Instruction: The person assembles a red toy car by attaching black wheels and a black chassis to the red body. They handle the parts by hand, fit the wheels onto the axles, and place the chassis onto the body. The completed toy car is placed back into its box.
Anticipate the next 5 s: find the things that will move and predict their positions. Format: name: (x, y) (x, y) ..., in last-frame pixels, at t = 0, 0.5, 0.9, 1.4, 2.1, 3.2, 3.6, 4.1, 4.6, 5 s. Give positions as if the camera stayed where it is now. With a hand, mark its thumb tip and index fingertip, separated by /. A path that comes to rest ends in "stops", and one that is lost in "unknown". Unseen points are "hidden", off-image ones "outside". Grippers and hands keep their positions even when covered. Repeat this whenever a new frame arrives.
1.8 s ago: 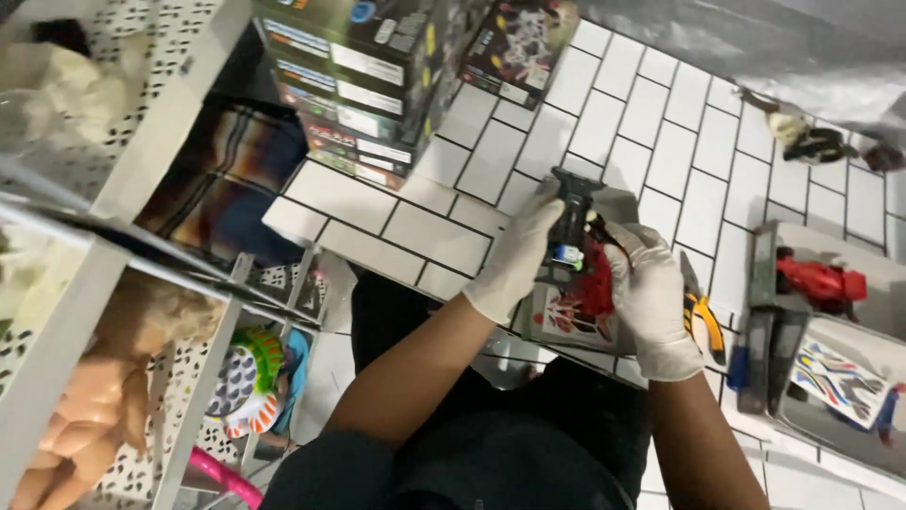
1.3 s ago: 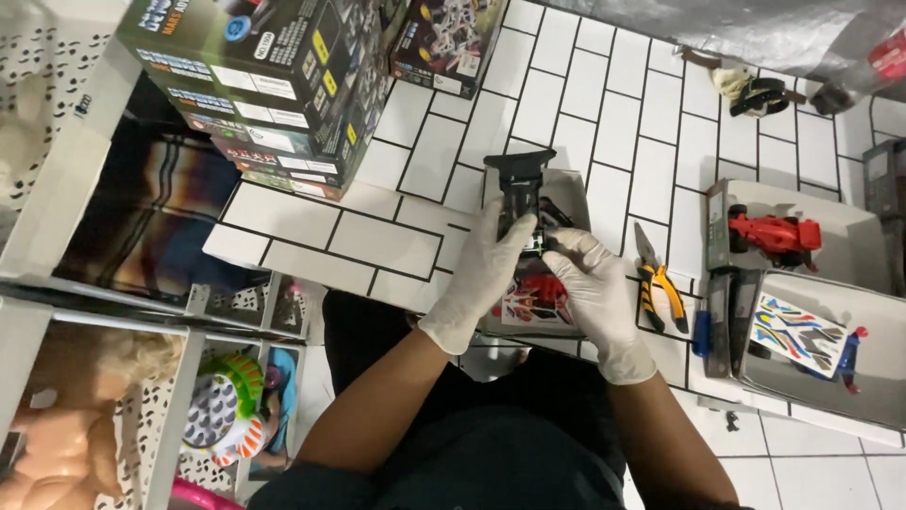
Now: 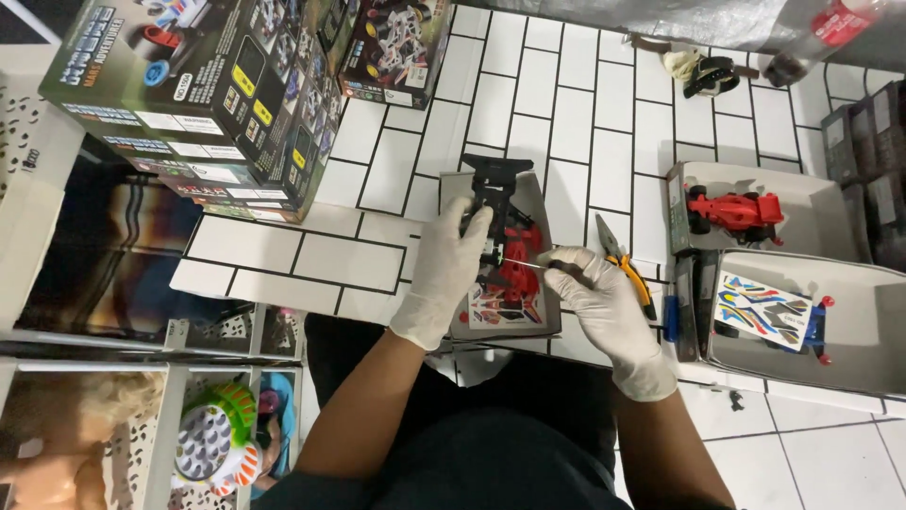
black toy car chassis: (493, 210) (519, 206) (521, 211) (475, 189) (512, 188) (473, 191) (475, 202) (479, 207) (499, 252) (488, 272)
black wheel with metal axle: (558, 266) (572, 268) (563, 277) (630, 254) (551, 256) (553, 254) (539, 266) (541, 266) (548, 256) (527, 240)
left hand: (498, 217)/(489, 213) (516, 215)/(503, 211) (518, 227)/(505, 218) (485, 238)/(464, 197) (507, 219)/(494, 197) (507, 201)/(482, 188) (477, 212)/(475, 204) (487, 202)/(461, 200) (509, 303)/(507, 283) (502, 226)/(523, 254)
right hand: (538, 270)/(536, 259) (563, 264)/(556, 269) (542, 263)/(554, 286) (614, 245)/(612, 266) (530, 251)/(533, 240) (532, 255)/(524, 252) (508, 256)/(513, 244) (517, 255)/(520, 252) (555, 258)/(546, 255) (530, 239)/(521, 229)

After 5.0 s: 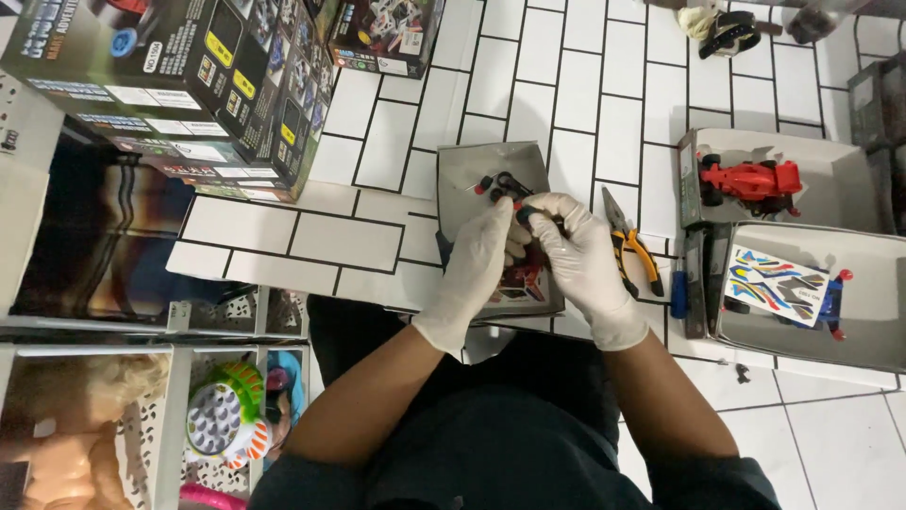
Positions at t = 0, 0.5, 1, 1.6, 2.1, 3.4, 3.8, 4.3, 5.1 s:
black wheel with metal axle: (529, 215) (535, 199) (528, 193) (539, 184) (525, 179) (507, 181) (525, 180) (515, 187) (522, 184)
left hand: (504, 201)/(526, 230) (511, 177)/(519, 195) (502, 167)/(503, 189) (499, 181)/(488, 186) (486, 176)/(478, 173) (445, 157)/(445, 139) (436, 158)/(440, 138) (501, 184)/(501, 169) (505, 152)/(498, 174)
right hand: (533, 214)/(523, 204) (515, 191)/(510, 185) (509, 190)/(510, 187) (533, 189)/(528, 181) (507, 183)/(499, 160) (499, 185)/(489, 199) (510, 178)/(500, 170) (500, 192)/(497, 171) (495, 185)/(493, 176)

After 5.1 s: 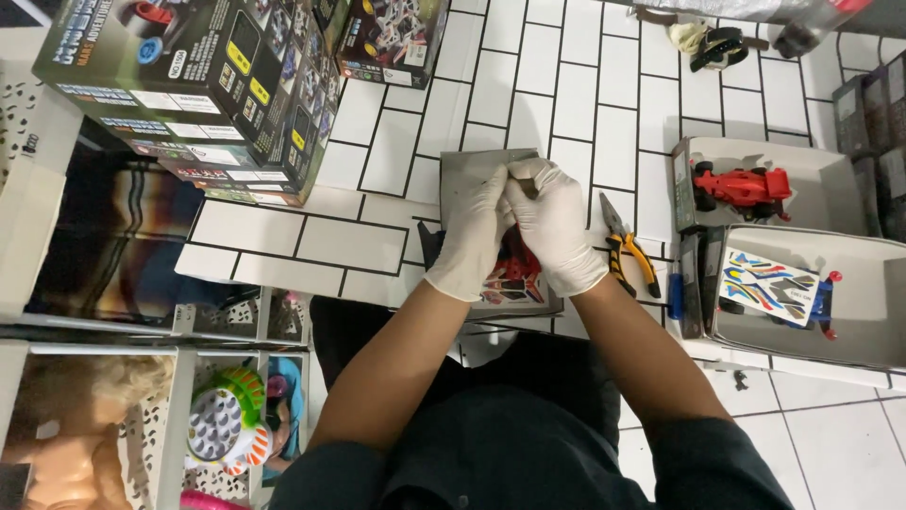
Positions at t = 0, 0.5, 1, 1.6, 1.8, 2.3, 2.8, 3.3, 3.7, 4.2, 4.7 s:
black toy car chassis: (433, 244) (433, 244) (483, 245) (486, 246) (485, 244) (438, 238) stops
yellow-handled pliers: (623, 244) (623, 244) (623, 244) (623, 244) (623, 244) (623, 244) (621, 237) (565, 271) (561, 276) (535, 272) (540, 269)
left hand: (508, 156)/(501, 177) (480, 185)/(476, 177) (480, 240)/(473, 230) (476, 238)/(479, 225) (477, 241)/(482, 226) (535, 236)/(535, 210) (499, 223)/(517, 217) (491, 228)/(517, 219) (492, 235)/(522, 243) (473, 219)/(501, 227) (490, 203)/(512, 204)
right hand: (498, 187)/(496, 179) (527, 190)/(510, 178) (495, 254)/(489, 230) (504, 264)/(503, 235) (502, 258)/(510, 245) (516, 242)/(516, 225) (595, 255)/(634, 234) (582, 301)/(563, 256) (576, 300)/(546, 259) (541, 292)/(523, 251) (535, 286)/(524, 242)

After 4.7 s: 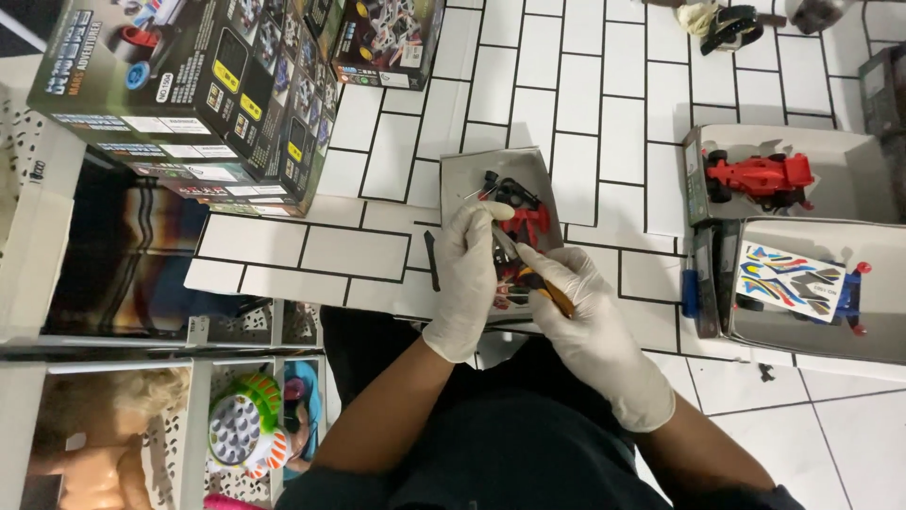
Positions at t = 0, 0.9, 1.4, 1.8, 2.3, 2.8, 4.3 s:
black toy car chassis: (433, 255) (433, 255) (494, 250) (485, 246) (482, 256) (493, 254) (466, 237)
yellow-handled pliers: (538, 278) (618, 230) (619, 237) (631, 247) stops
left hand: (485, 210)/(508, 210) (481, 192)/(479, 184) (494, 230)/(482, 202) (490, 232)/(476, 217) (495, 237)/(485, 212) (507, 213)/(506, 136) (493, 248)/(493, 204)
right hand: (536, 292)/(523, 248) (608, 247)/(618, 215) (599, 250)/(612, 218) (519, 266)/(509, 243) (517, 268)/(510, 255) (514, 275)/(525, 213) (503, 264)/(498, 258)

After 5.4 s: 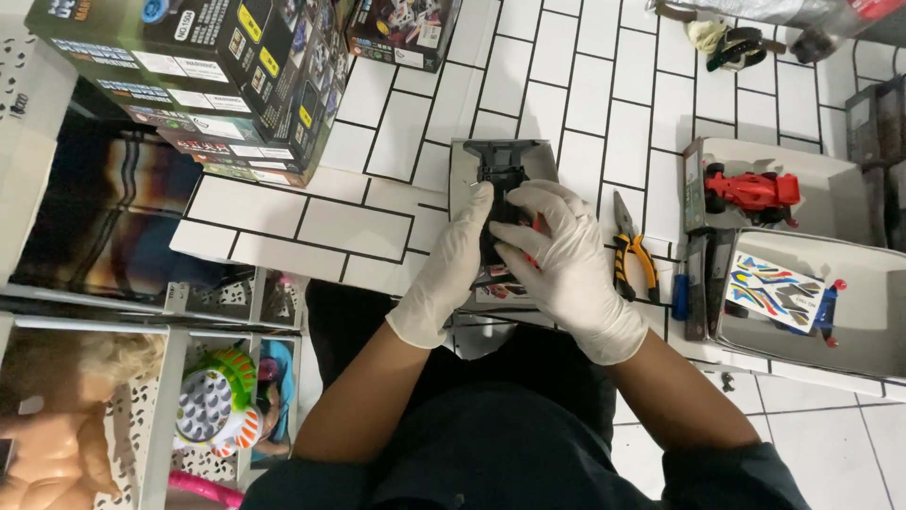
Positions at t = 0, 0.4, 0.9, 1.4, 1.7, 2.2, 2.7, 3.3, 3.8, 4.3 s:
black toy car chassis: (500, 201) (511, 198) (504, 195) (541, 202) stops
grey cardboard box tray of car parts: (507, 227) (507, 227) (507, 227) (509, 222) (513, 223) (533, 214) (536, 207) (530, 180) (397, 175) (439, 199)
box lid printed with a blue car: hidden hidden hidden hidden hidden hidden (536, 294) (536, 294) (536, 294) (576, 197)
left hand: (496, 235)/(490, 183) (498, 210)/(490, 175) (498, 175)/(481, 162) (473, 210)/(439, 181) (454, 202)/(448, 192) (471, 197)/(472, 168) (477, 174)/(476, 161) (486, 150)/(474, 151) (341, 138)/(337, 129) (393, 184)/(376, 158)
right hand: (503, 244)/(493, 229) (504, 240)/(505, 234) (540, 219)/(540, 215) (546, 224)/(567, 230) (555, 228)/(564, 234) (582, 214)/(593, 215) (594, 202)/(603, 207) (597, 181)/(590, 184) (500, 184)/(490, 173) (648, 207)/(653, 201)

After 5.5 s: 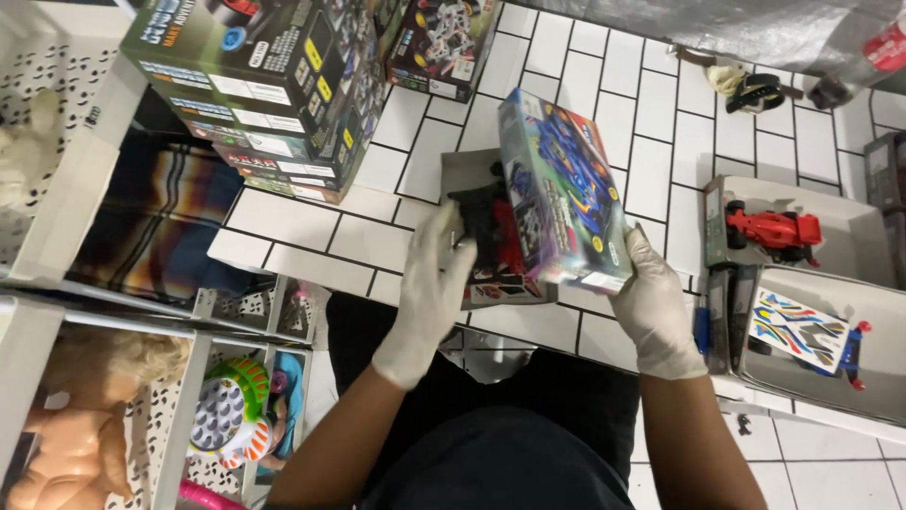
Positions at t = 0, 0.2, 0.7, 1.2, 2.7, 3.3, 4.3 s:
grey cardboard box tray of car parts: (490, 229) (487, 234) (472, 302) (508, 304) hidden (510, 295) hidden
box lid printed with a blue car: (563, 191) (537, 199) (495, 217) (510, 219) (525, 219) stops
left hand: (472, 245)/(452, 204) (479, 320)/(437, 250) (485, 311)/(454, 265) (483, 306)/(453, 278) (528, 314)/(514, 254) (530, 301)/(532, 253) (485, 297)/(488, 251)
right hand: (616, 235)/(616, 214) (587, 223)/(579, 220) (554, 223)/(557, 218) (548, 258)/(564, 240) (570, 275)/(579, 255) (555, 306)/(557, 301) (556, 307)/(564, 273)

